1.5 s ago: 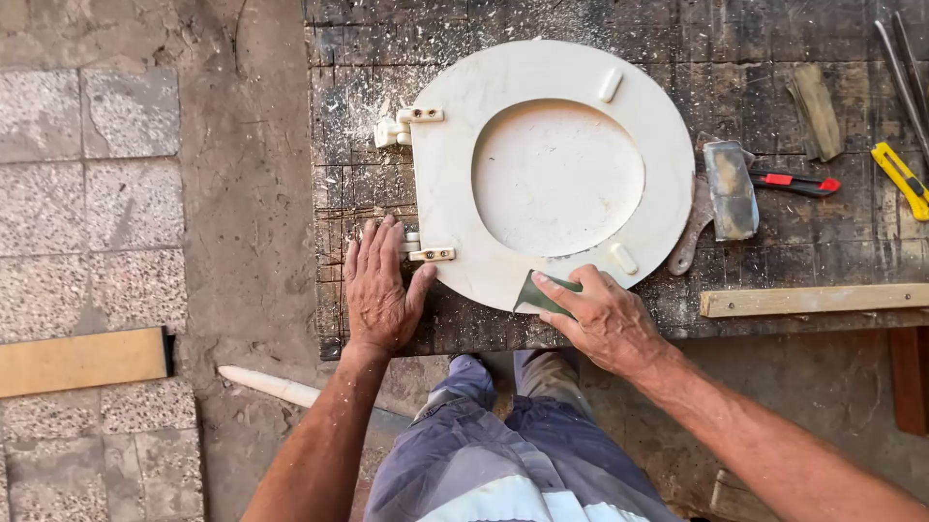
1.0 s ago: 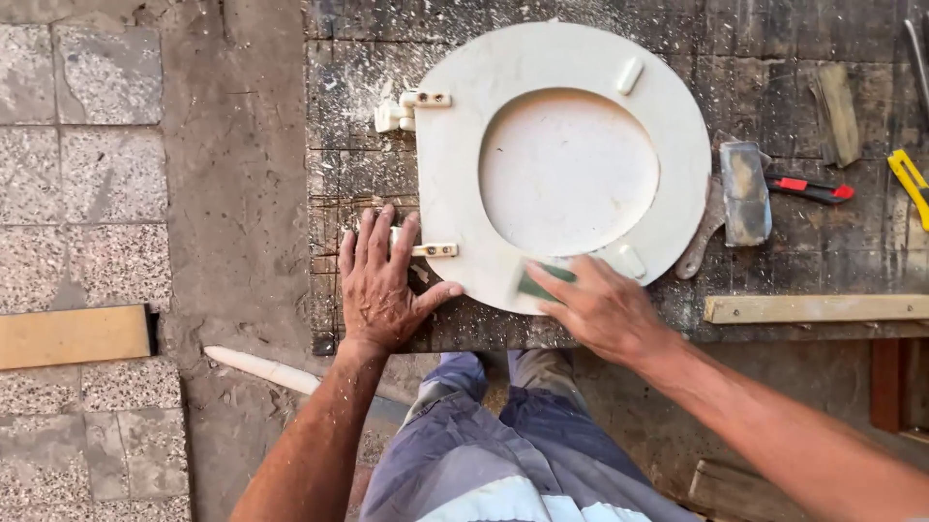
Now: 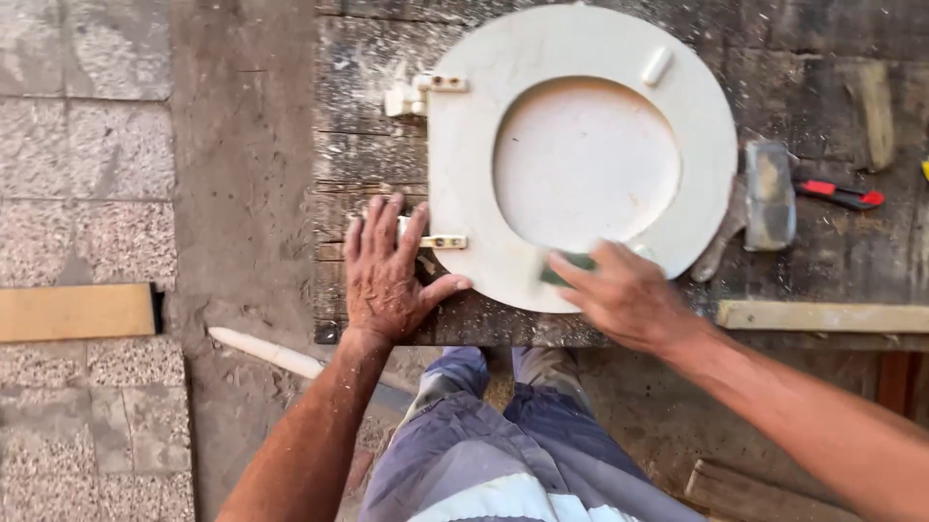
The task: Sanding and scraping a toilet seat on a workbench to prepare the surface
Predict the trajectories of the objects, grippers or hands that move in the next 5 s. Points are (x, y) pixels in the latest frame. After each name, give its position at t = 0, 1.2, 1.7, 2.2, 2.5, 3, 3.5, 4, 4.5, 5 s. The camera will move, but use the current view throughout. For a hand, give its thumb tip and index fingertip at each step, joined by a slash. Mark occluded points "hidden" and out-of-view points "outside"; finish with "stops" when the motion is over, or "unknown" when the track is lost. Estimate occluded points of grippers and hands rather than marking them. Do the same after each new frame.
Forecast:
folded green and brown sandpaper: (566, 270) (590, 279) (558, 270) (593, 273) (555, 274) (593, 285) (587, 294) (560, 282) (495, 228) (516, 245)
right hand: (564, 292)/(551, 256) (585, 303)/(574, 269) (556, 289)/(551, 261) (602, 298)/(583, 270) (561, 295)/(543, 269) (600, 307)/(579, 277) (590, 317)/(574, 285) (555, 301)/(546, 269) (493, 244)/(483, 209) (511, 269)/(499, 230)

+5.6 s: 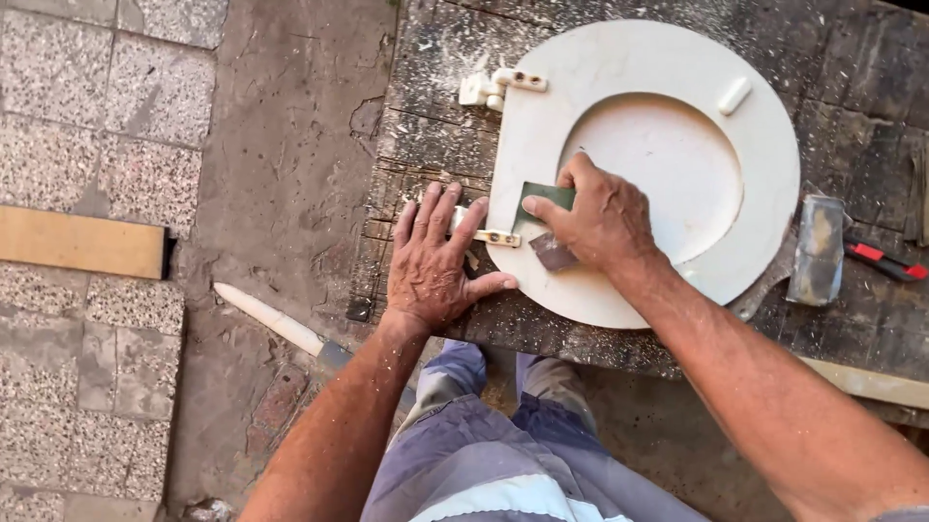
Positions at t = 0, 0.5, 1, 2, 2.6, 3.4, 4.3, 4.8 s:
folded green and brown sandpaper: (549, 218) (522, 210) (531, 183) (554, 132) (557, 127) (556, 126) (549, 115) (554, 95)
right hand: (528, 205)/(567, 194) (490, 197)/(533, 187) (502, 172)/(539, 160) (537, 100)/(571, 109) (557, 105)/(567, 104) (561, 146)/(543, 119) (557, 140)/(540, 115) (563, 118)/(550, 98)

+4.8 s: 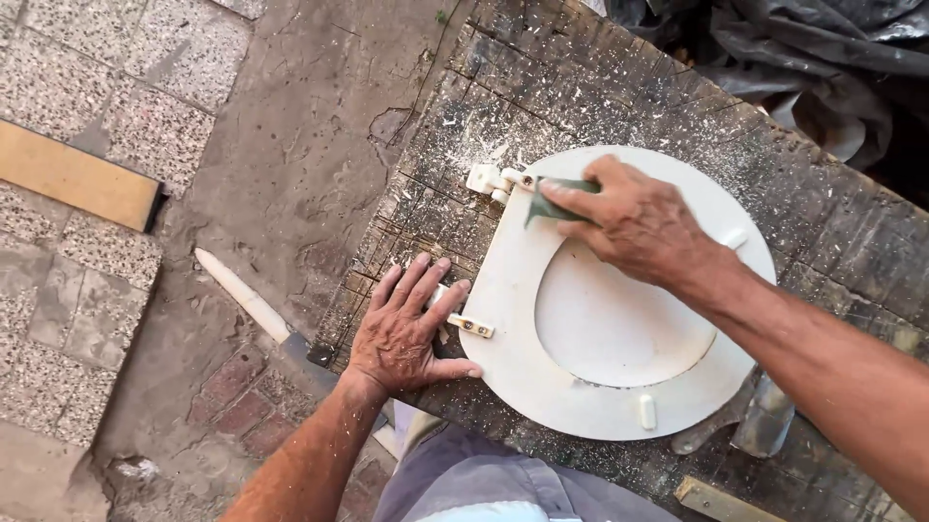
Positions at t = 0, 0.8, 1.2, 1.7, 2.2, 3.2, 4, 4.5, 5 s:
folded green and brown sandpaper: (559, 200) (539, 190) (547, 204) (550, 361) (554, 321) (555, 402) (577, 377) (582, 371) (573, 393)
left hand: (484, 375)/(469, 283) (478, 375)/(466, 282) (479, 376)/(465, 282) (482, 376)/(467, 281) (481, 374)/(467, 280) (512, 406)/(510, 418) (553, 371)/(551, 354) (570, 381)/(572, 374) (549, 374)/(553, 396)
right hand: (561, 226)/(555, 200) (538, 215)/(529, 181) (545, 230)/(534, 195) (537, 347)/(525, 323) (540, 314)/(541, 314) (580, 382)/(595, 329) (590, 351)/(574, 380) (590, 344)/(596, 367) (563, 372)/(570, 380)

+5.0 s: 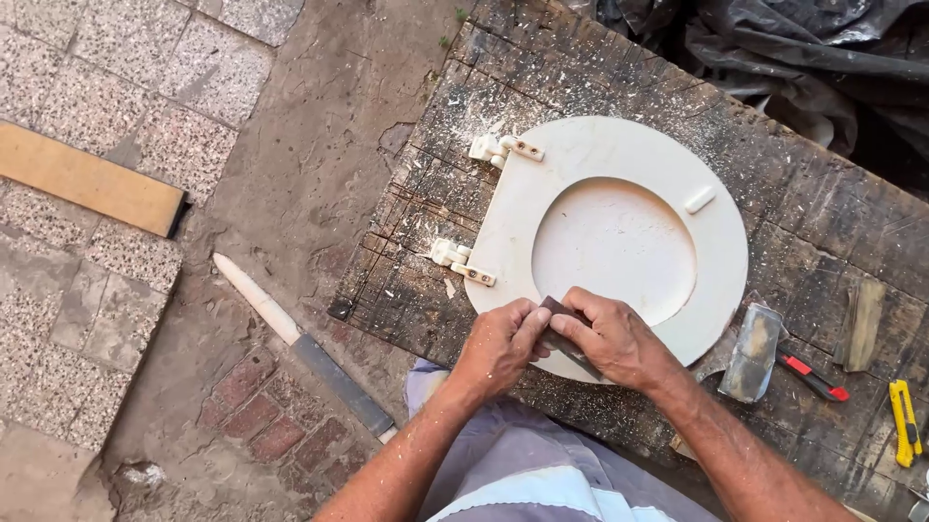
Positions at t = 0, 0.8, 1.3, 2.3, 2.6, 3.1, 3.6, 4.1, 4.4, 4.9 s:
folded green and brown sandpaper: (566, 331) (535, 262) (511, 260) (493, 255) (508, 257) (480, 249) (503, 256) (512, 262) (495, 246) (523, 179)
left hand: (544, 310)/(548, 332) (492, 281)/(420, 224) (502, 323)/(431, 228) (499, 325)/(429, 228) (501, 321)/(429, 227) stops
right hand: (557, 315)/(564, 325) (531, 258)/(544, 267) (501, 258)/(528, 262) (471, 258)/(507, 257) (492, 263)/(523, 264) (462, 254)/(490, 252) (484, 262)/(516, 260) (497, 269)/(530, 270) (473, 246)/(496, 251) (505, 188)/(534, 191)

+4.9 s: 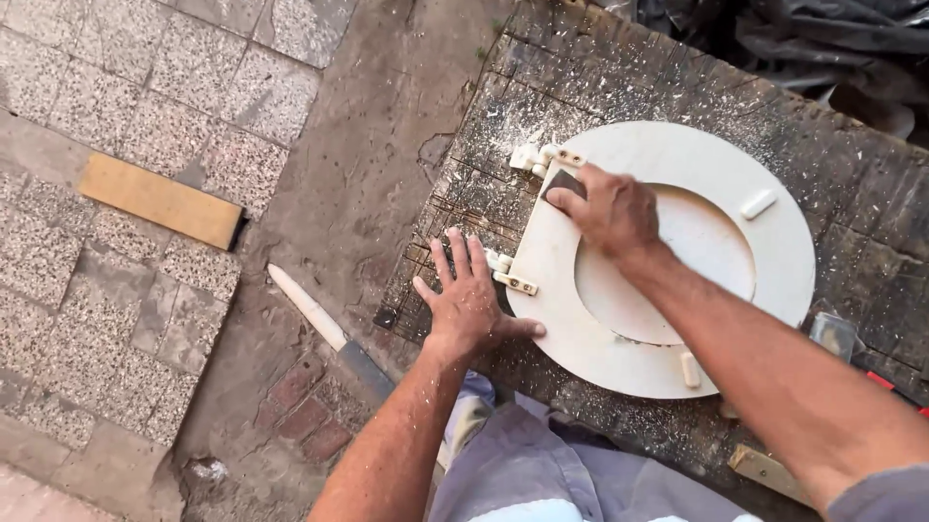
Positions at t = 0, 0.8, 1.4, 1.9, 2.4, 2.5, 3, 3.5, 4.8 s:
folded green and brown sandpaper: (565, 188) (542, 230) (576, 185) (539, 269) (570, 225) (575, 220) (540, 266) (591, 299) (555, 303)
right hand: (546, 199)/(577, 201) (539, 234)/(568, 227) (561, 191)/(589, 198) (525, 282)/(558, 279) (559, 232)/(583, 229) (559, 229)/(586, 234) (523, 272)/(557, 271) (568, 308)/(605, 312) (538, 302)/(562, 310)

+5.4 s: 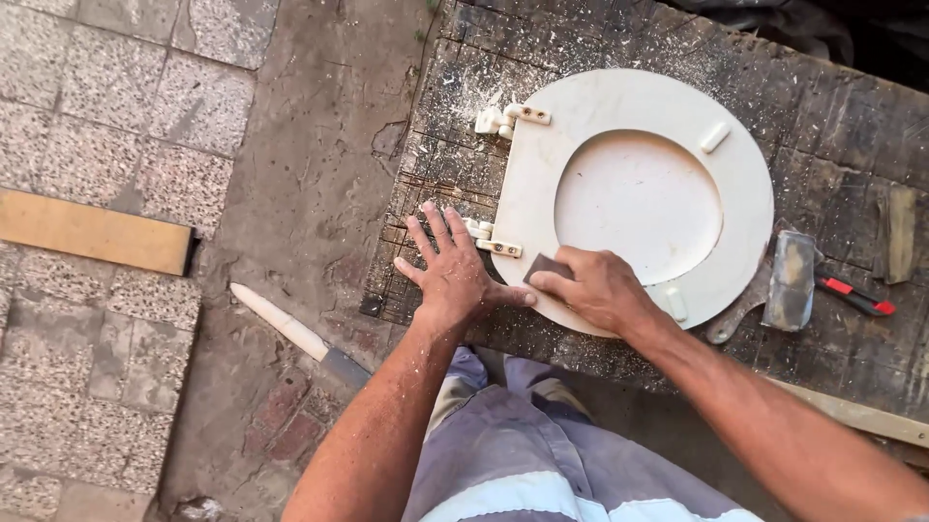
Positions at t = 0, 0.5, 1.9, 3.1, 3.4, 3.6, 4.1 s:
folded green and brown sandpaper: (549, 273) (534, 316) (517, 273) (518, 272) (529, 288) (515, 283) (546, 313)
left hand: (536, 303)/(448, 211) (516, 314)/(523, 321) (481, 229)/(460, 250) (481, 230)/(462, 248) (474, 225)/(461, 244) (479, 230)/(463, 250) (473, 219)/(461, 245)
right hand: (533, 272)/(559, 282) (523, 322)/(526, 293) (522, 293)/(511, 265) (521, 297)/(510, 265) (530, 308)/(529, 282) (517, 302)/(516, 274) (545, 341)/(541, 307)

